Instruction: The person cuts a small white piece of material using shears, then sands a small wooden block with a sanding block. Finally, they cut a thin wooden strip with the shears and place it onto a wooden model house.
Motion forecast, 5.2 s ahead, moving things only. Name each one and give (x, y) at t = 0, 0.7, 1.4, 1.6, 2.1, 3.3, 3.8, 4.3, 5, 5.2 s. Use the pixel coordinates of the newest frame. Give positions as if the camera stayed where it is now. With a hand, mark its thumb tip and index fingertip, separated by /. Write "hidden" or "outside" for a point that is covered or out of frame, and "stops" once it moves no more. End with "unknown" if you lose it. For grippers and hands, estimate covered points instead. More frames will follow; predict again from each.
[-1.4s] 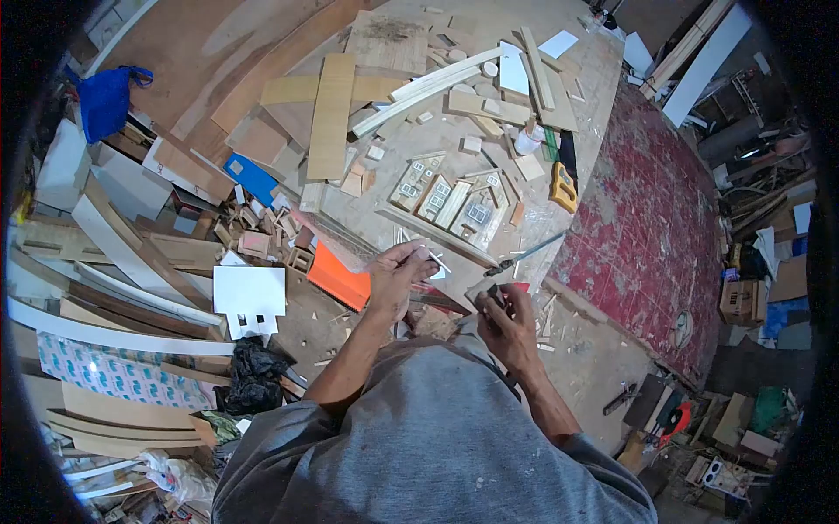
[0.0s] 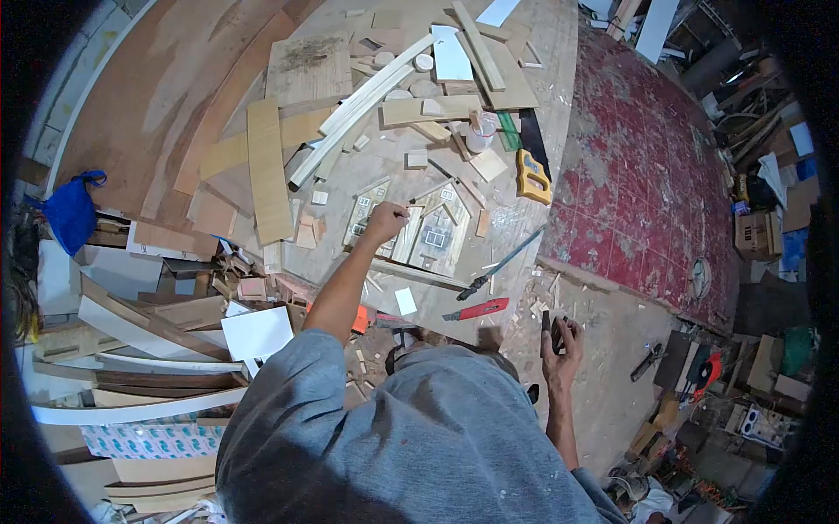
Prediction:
dark metal shears: (552, 330) (540, 315) (535, 314) (534, 315) (536, 315) (513, 246) (537, 281) (529, 324) (500, 218) (500, 219)
left hand: (405, 219)/(406, 214) (400, 247)/(408, 218) (396, 244)/(406, 216) (395, 243)/(406, 216) (395, 247)/(405, 213) (384, 254)/(381, 252) (397, 231)/(398, 226) (386, 238)/(394, 222) (346, 320)/(343, 309) (347, 316)/(343, 308)
right hand: (547, 335)/(559, 318) (536, 321)/(546, 303) (531, 321)/(541, 303) (530, 320)/(540, 302) (531, 322)/(541, 304) (511, 253)/(514, 235) (534, 285)/(543, 272) (524, 325)/(534, 316) (497, 219)/(505, 213) (495, 219)/(504, 213)

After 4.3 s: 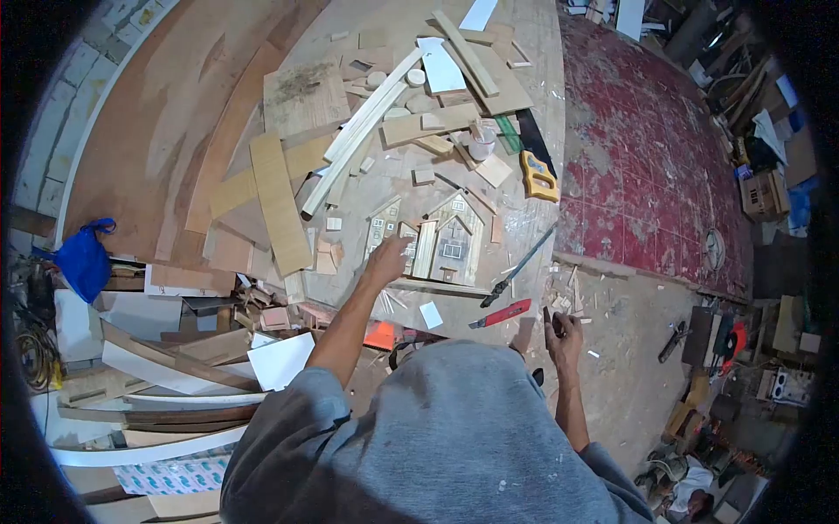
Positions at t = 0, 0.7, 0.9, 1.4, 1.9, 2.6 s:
dark metal shears: (553, 322) (512, 222) (512, 223) (515, 230) (519, 229) (513, 222)
left hand: (404, 256)/(410, 239) (374, 340)/(371, 330) (375, 336)/(371, 329) (381, 308)/(377, 309) (379, 308)/(377, 309) (371, 310)/(367, 308)
right hand: (548, 324)/(556, 313) (509, 223)/(517, 217) (507, 223)/(515, 217) (511, 239)/(520, 218) (519, 233)/(525, 217) (508, 225)/(517, 214)

